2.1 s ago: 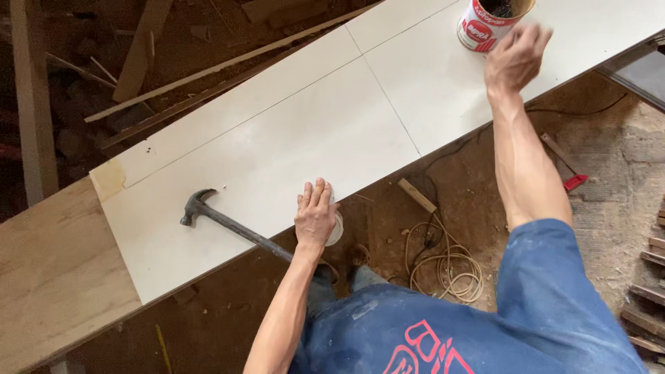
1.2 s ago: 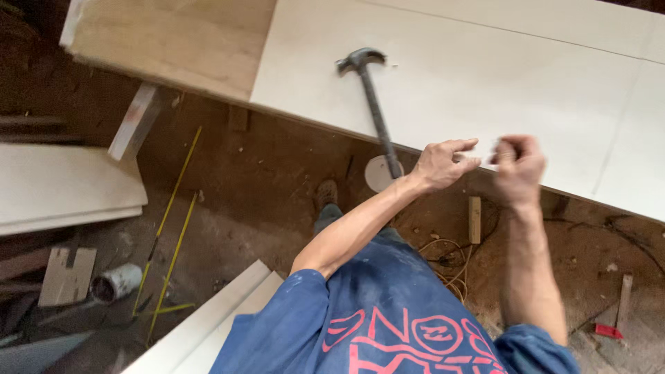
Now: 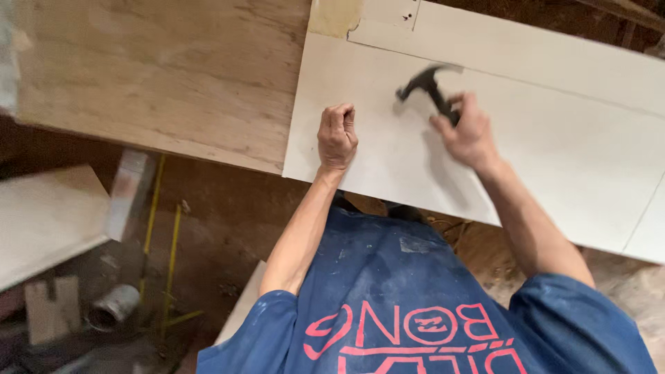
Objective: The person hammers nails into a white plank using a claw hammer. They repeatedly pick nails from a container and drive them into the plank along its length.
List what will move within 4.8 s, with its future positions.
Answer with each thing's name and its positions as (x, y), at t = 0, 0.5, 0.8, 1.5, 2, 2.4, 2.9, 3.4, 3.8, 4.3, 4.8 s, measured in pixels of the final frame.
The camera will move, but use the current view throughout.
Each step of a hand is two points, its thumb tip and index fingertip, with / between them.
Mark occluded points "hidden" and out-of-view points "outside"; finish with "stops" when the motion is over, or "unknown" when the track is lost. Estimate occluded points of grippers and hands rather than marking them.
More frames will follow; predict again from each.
claw hammer: (441, 102) outside outside hidden hidden (409, 234) (342, 275) (273, 257) (217, 227) (205, 207) (207, 208)
left hand: (353, 110)/(349, 108) (350, 114)/(347, 111) (350, 116)/(348, 114) (357, 122)/(354, 120) (368, 142)/(367, 140) (371, 189)/(378, 188) (346, 189)/(356, 193) (308, 178)/(310, 184) (283, 190)/(285, 196) (281, 194)/(282, 205) (282, 194)/(284, 203)
right hand: (437, 115)/(450, 104) outside outside outside unknown

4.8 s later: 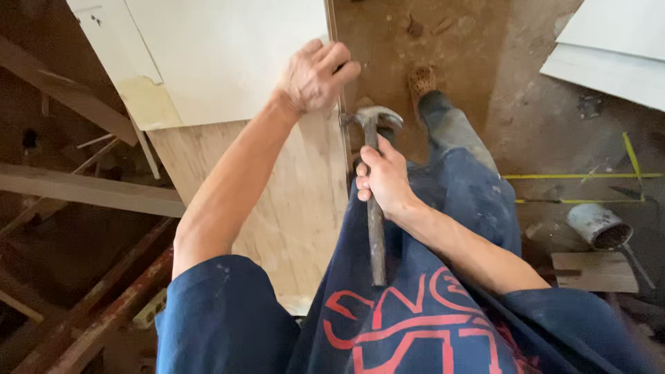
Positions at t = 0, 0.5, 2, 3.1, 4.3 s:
claw hammer: (372, 168) (376, 155) (399, 100) (393, 108) (390, 101)
left hand: (343, 77)/(353, 70) (337, 72)/(348, 63) (330, 64)/(332, 57) (328, 72)/(320, 43) (329, 71)/(318, 38)
right hand: (367, 149)/(367, 143) (368, 136)/(366, 123) (386, 112)/(393, 66) (378, 113)/(380, 88) (379, 110)/(379, 84)

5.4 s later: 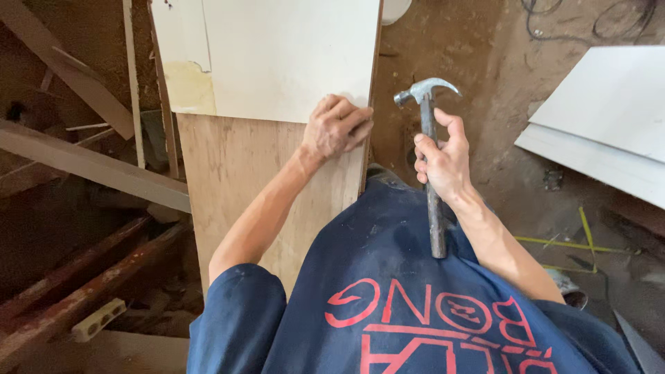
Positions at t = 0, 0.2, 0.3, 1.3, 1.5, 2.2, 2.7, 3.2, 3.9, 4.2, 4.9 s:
claw hammer: (429, 140) (433, 137) (431, 133) outside outside outside outside outside outside outside outside
left hand: (367, 124)/(369, 112) (369, 120)/(370, 112) (369, 118)/(369, 113) (366, 30)/(368, 22) outside outside outside outside outside outside outside
right hand: (418, 138)/(434, 112) (422, 133)/(440, 107) (422, 127)/(441, 99) (467, 4)/outside outside outside outside outside outside outside outside

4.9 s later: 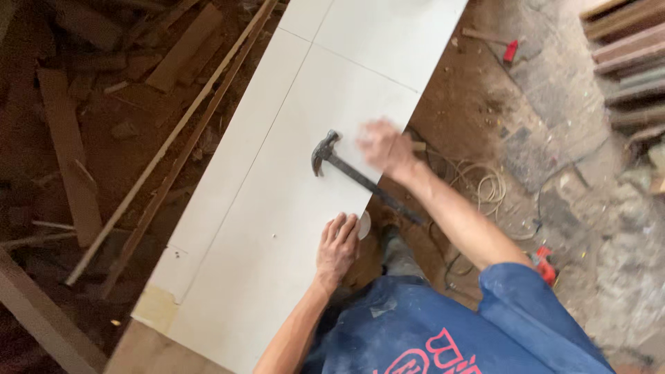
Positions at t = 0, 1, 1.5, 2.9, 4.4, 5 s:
claw hammer: (356, 176) (356, 176) (356, 176) (356, 176) (402, 182) (393, 199)
red and white can of nails: hidden (275, 93) (241, 191) (247, 211) stops
left hand: (355, 236)/(357, 221) (324, 198)/(322, 204) (298, 228)/(295, 232) (305, 242)/(301, 245) (351, 185)/(350, 182) (353, 189)/(345, 175)
right hand: (361, 137)/(365, 133) (309, 91)/(312, 90) (269, 174)/(269, 170) (238, 193)/(239, 185) (410, 203)/(405, 187) (394, 208)/(392, 189)

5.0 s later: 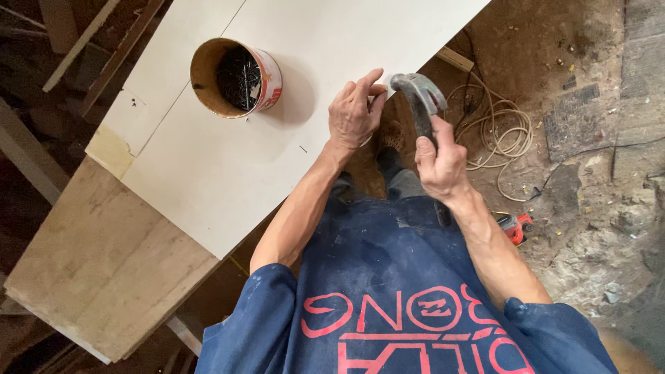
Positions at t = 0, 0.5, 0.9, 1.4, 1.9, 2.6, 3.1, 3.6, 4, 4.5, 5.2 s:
claw hammer: (425, 127) (420, 127) (422, 128) (425, 125) (438, 119) (412, 118) (436, 124) (420, 119) (387, 120) (353, 135) (328, 117)
small metal nail: (303, 149) (303, 149) (303, 149) (303, 149) (303, 149) (303, 149) (303, 149) (303, 149) (267, 166) (267, 155) (268, 140)
left hand: (381, 93)/(378, 70) (385, 93)/(378, 65) (386, 91)/(380, 68) (375, 120)/(379, 104) (377, 122)/(383, 103) (376, 125)/(380, 106) (374, 119)/(377, 103) (370, 122)/(372, 108) (294, 154)/(284, 143) (290, 141)/(286, 141) (271, 126)/(266, 124)
right hand: (420, 137)/(429, 113) (418, 139)/(425, 113) (420, 135)/(429, 111) (425, 134)/(433, 110) (432, 133)/(436, 110) (420, 135)/(429, 115) (421, 134)/(432, 117) (422, 129)/(431, 105) (393, 130)/(399, 106) (356, 135)/(356, 111) (258, 39)/(258, 29)

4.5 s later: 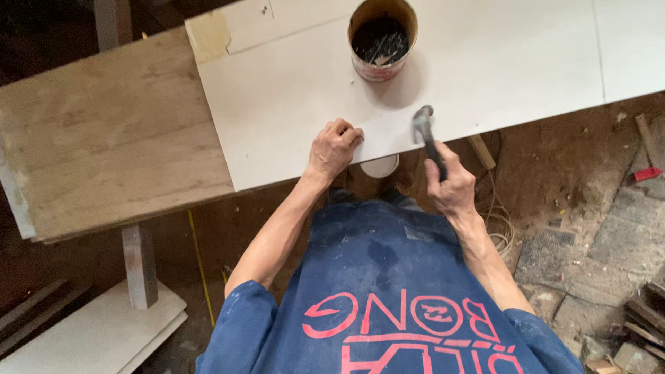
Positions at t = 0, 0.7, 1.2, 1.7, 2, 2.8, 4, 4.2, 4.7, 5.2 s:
claw hammer: (433, 156) (421, 131) (421, 131) (421, 131) (421, 131) (427, 133) (413, 179) (414, 175) (420, 168) (412, 161)
small metal nail: (355, 130) (350, 114) stops
small metal nail: hidden hidden hidden (348, 117) (356, 131) hidden (380, 149) (379, 148) hidden hidden
left hand: (360, 136)/(357, 134) (359, 114)/(356, 110) (357, 114)/(355, 111) (355, 116)/(351, 110) (371, 132)/(365, 113) (367, 150)/(368, 144) (375, 150)/(370, 131) (376, 148)/(371, 126) (368, 135)/(361, 108) (368, 133)/(366, 111)
right hand: (426, 159)/(439, 140) (394, 42)/(398, 35) (385, 38)/(388, 29) (384, 11)/(387, 34) (387, 101)/(385, 111) (407, 138)/(423, 117) (408, 186)/(413, 170) (410, 183)/(412, 167) (414, 175)/(419, 164) (409, 165)/(409, 150)

